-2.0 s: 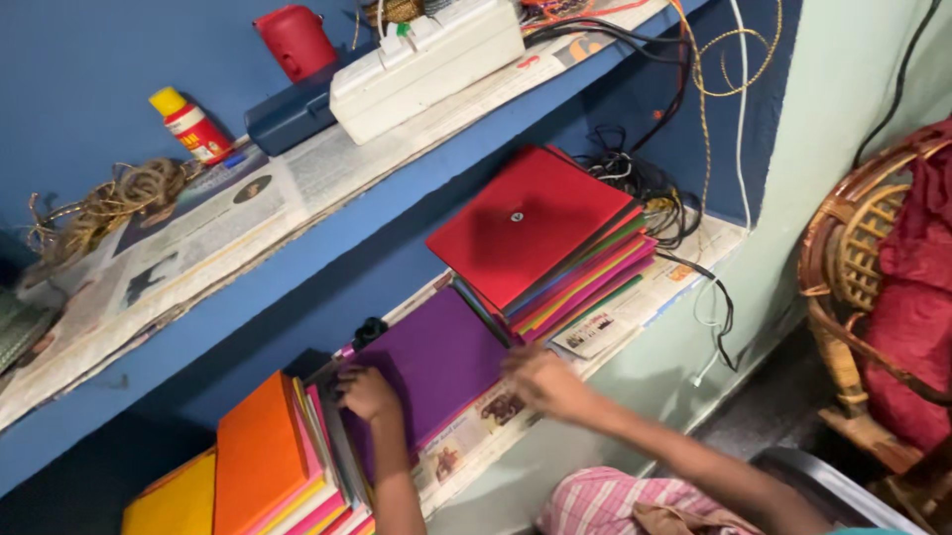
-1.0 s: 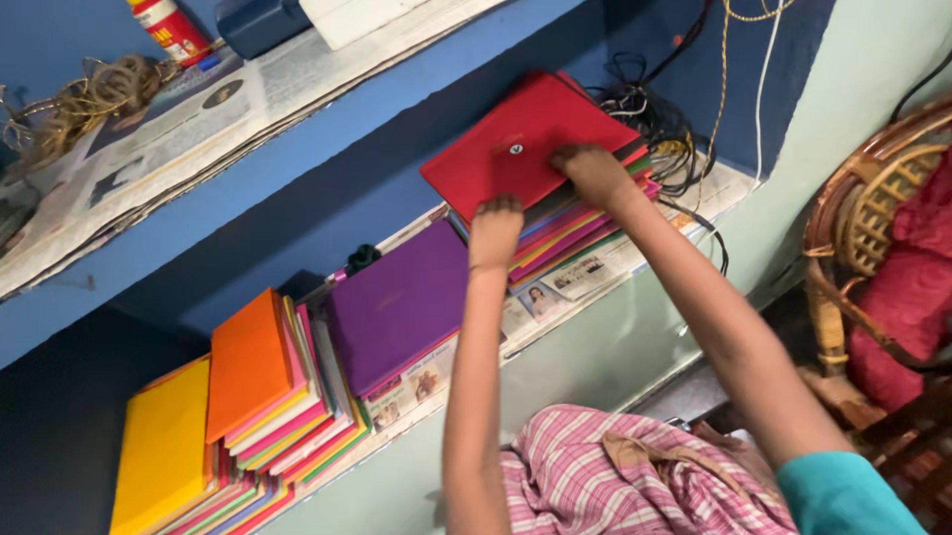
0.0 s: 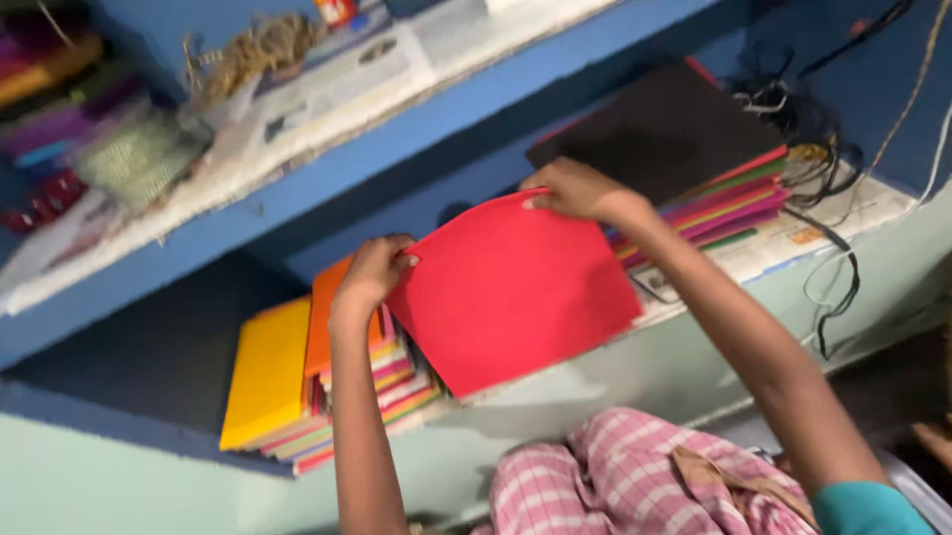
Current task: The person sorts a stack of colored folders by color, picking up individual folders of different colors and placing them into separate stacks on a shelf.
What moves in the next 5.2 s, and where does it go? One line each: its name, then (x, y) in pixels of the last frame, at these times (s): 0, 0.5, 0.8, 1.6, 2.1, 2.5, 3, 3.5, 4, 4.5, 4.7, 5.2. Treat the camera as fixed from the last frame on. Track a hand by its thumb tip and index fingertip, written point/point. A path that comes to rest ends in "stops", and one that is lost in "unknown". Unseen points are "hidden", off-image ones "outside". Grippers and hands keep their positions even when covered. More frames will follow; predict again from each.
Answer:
red folder with round white sticker: (513, 290) (475, 249) (477, 268) (481, 279) (482, 279) (489, 278) (486, 272) (488, 276) (490, 278) (488, 283) (492, 279) (503, 283)
left hand: (415, 256)/(415, 248) (435, 302)/(437, 296) (447, 333)/(447, 326) (438, 357)/(427, 341) (447, 379)/(430, 360) (512, 333)/(501, 308) (506, 325)/(499, 307) (501, 330)/(500, 312) (457, 354)/(459, 321) (439, 358)/(427, 336) (442, 357)/(428, 335) (494, 323)/(475, 300)
right hand: (526, 207)/(527, 202) (533, 269)/(523, 259) (546, 286)/(529, 274) (566, 311)/(537, 296) (557, 330)/(555, 291) (544, 335)/(526, 304) (569, 305)/(549, 291) (563, 317)/(538, 298) (563, 295)/(548, 277) (569, 308)/(549, 288) (581, 317)/(560, 293) (517, 319)/(517, 285)

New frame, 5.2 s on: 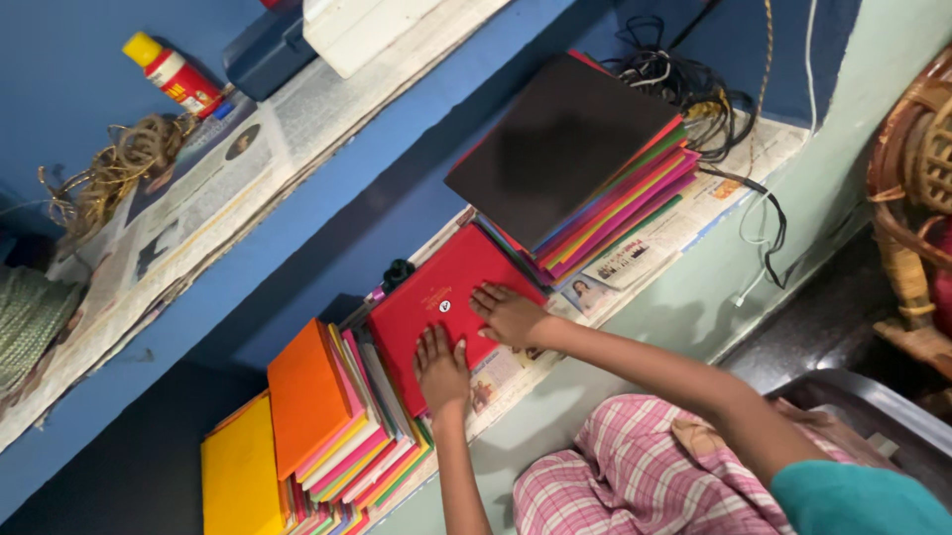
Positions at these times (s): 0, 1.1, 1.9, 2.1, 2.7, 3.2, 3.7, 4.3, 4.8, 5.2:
black folder: (561, 149) (561, 149) (561, 149) (561, 149) (561, 149) (561, 149) (570, 147) (543, 171) (518, 204) (469, 318)
left hand: (460, 344)/(436, 326) (469, 329)/(452, 320) (453, 328)/(441, 308) (449, 334)/(431, 316) (434, 356)/(404, 350) (473, 342)/(463, 326) (544, 243)/(538, 229) (489, 245)/(482, 246) (475, 289)/(478, 260) (386, 410)/(400, 366)
right hand: (483, 333)/(473, 299) (468, 326)/(465, 315) (465, 344)/(452, 321) (479, 321)/(459, 307) (491, 300)/(488, 267) (581, 228)/(550, 205) (626, 184)/(610, 173) (642, 160)/(609, 149) (598, 221)/(561, 204) (507, 325)/(477, 324)

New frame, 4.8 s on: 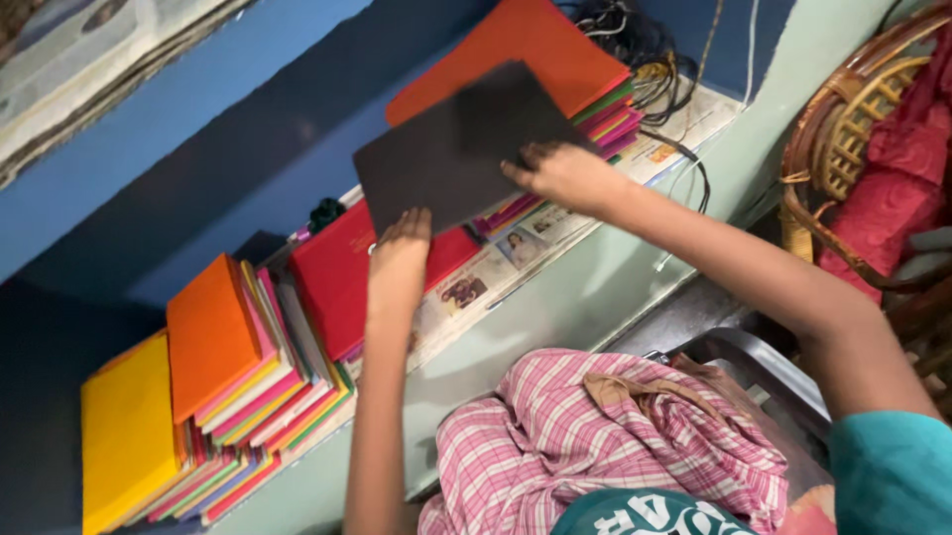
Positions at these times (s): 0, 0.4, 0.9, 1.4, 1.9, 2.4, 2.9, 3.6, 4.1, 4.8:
black folder: (464, 153) (408, 266) (316, 217) (382, 237) (375, 255) (381, 258) stops
left hand: (414, 245)/(419, 215) (312, 365)/(330, 319) (225, 231)/(222, 205) (363, 326)/(368, 319) (359, 348)/(346, 331) (393, 342)/(366, 311) (386, 354)/(380, 327) (384, 270)/(357, 256) (385, 250)/(368, 236) (401, 273)/(366, 272)
right hand: (541, 182)/(506, 162) (445, 282)/(414, 280) (341, 150)/(318, 141) (440, 258)/(423, 248) (458, 282)/(429, 263) (442, 307)/(417, 274) (454, 304)/(425, 280) (412, 244)/(415, 212) (385, 254)/(381, 229) (432, 254)/(435, 220)

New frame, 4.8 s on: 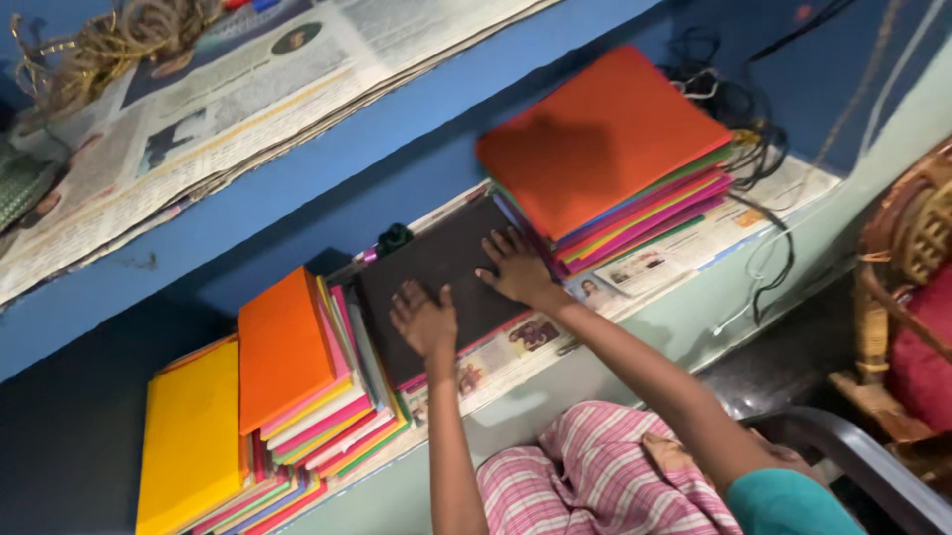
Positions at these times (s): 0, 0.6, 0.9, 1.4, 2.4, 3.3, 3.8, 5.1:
orange folder: (602, 141) (602, 141) (605, 147) (607, 154) (621, 252) (408, 178) (455, 265) (455, 268)
left hand: (445, 289)/(409, 283) (417, 324)/(388, 315) (542, 263)/(524, 232) (521, 235)/(523, 220) (527, 328)/(535, 285) (330, 250)/(327, 235) (407, 329)/(399, 317) (394, 358)/(374, 347)
right hand: (479, 274)/(486, 239) (516, 295)/(514, 264) (595, 225)/(583, 203) (644, 202)/(635, 181) (644, 291)/(612, 258) (460, 186)/(434, 167) (497, 292)/(483, 276) (510, 315)/(491, 297)

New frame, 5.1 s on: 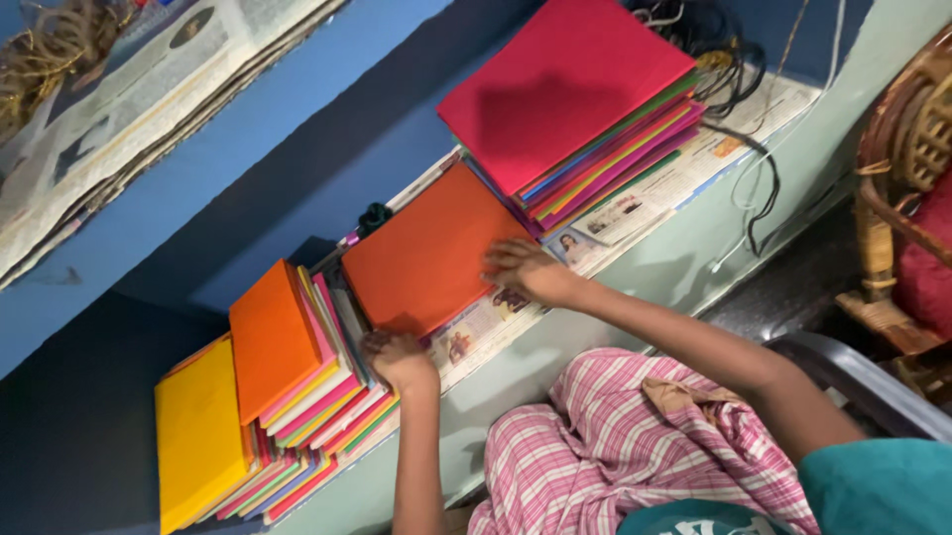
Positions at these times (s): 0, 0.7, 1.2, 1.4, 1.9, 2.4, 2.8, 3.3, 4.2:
crimson pink folder: (565, 86) (565, 86) (565, 86) (565, 86) (565, 86) (565, 86) (565, 86) (567, 92) (561, 160)
left hand: (402, 344)/(382, 336) (454, 304)/(438, 283) (438, 273)/(425, 255) (421, 262)/(403, 251) (427, 249)/(409, 237) (440, 307)/(412, 290) (526, 280)/(509, 244) (511, 195)/(511, 171) (541, 233)/(535, 192)
right hand: (506, 289)/(484, 274) (447, 301)/(436, 275) (454, 289)/(451, 260) (445, 258)/(437, 233) (431, 262)/(424, 233) (487, 273)/(488, 223) (553, 245)/(537, 215) (569, 172)/(558, 158) (610, 200)/(582, 163)

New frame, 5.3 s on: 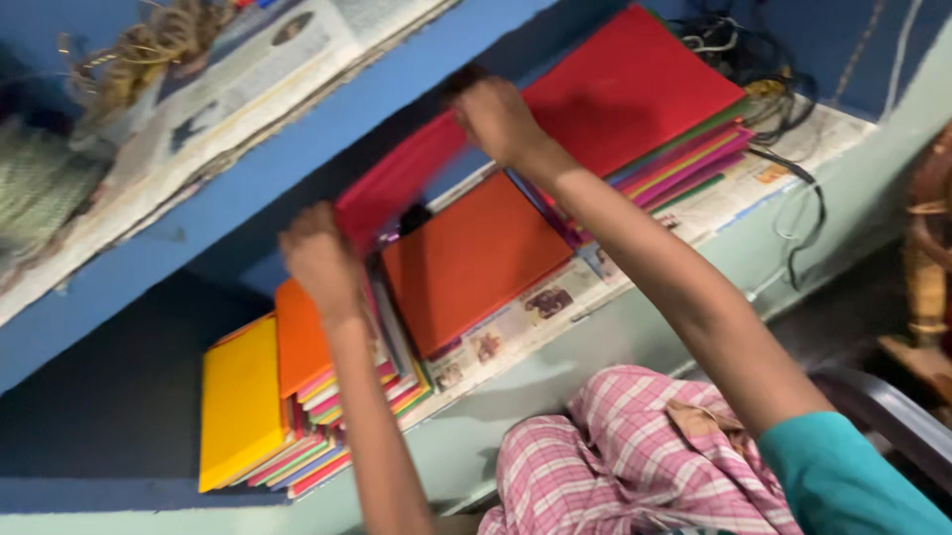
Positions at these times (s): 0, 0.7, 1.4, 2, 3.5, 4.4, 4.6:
crimson pink folder: (399, 175) (468, 252) (485, 264) (489, 268) (461, 284) stops
plain red folder: (625, 92) (625, 92) (625, 92) (625, 92) (625, 92) (625, 92) (611, 121)
left hand: (338, 234)/(335, 217) (412, 340)/(414, 322) (427, 368)/(425, 360) (429, 361)/(421, 351) (469, 278)/(449, 262) (494, 291)/(480, 281) (554, 223)/(542, 216)
right hand: (448, 118)/(443, 103) (535, 264)/(517, 250) (556, 271)/(535, 258) (539, 303)/(517, 285) (496, 280)/(492, 261) (601, 314)/(569, 283) (622, 199)/(615, 160)

